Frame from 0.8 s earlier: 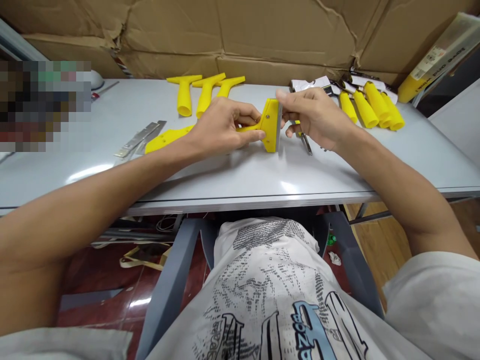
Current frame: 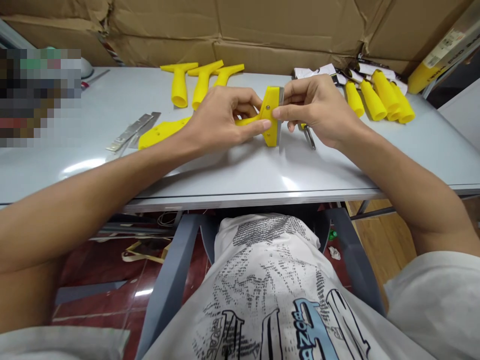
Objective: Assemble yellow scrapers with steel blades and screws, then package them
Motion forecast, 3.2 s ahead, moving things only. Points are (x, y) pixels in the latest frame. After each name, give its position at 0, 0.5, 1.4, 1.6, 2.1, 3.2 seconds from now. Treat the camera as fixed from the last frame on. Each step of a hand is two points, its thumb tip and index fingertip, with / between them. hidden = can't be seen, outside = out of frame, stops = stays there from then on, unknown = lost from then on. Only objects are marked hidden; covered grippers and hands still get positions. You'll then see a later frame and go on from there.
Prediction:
small metal screw: hidden hidden hidden hidden (338, 140) (266, 109)
left hand: (278, 129)/(264, 119) (274, 128)/(265, 122) (279, 127)/(271, 103) (281, 130)/(270, 107) (278, 125)/(264, 104) (277, 130)/(267, 110)
right hand: (263, 121)/(277, 113) (256, 118)/(273, 117) (260, 116)/(269, 111) (274, 118)/(280, 110) (343, 137)/(343, 134) (265, 117)/(266, 108)

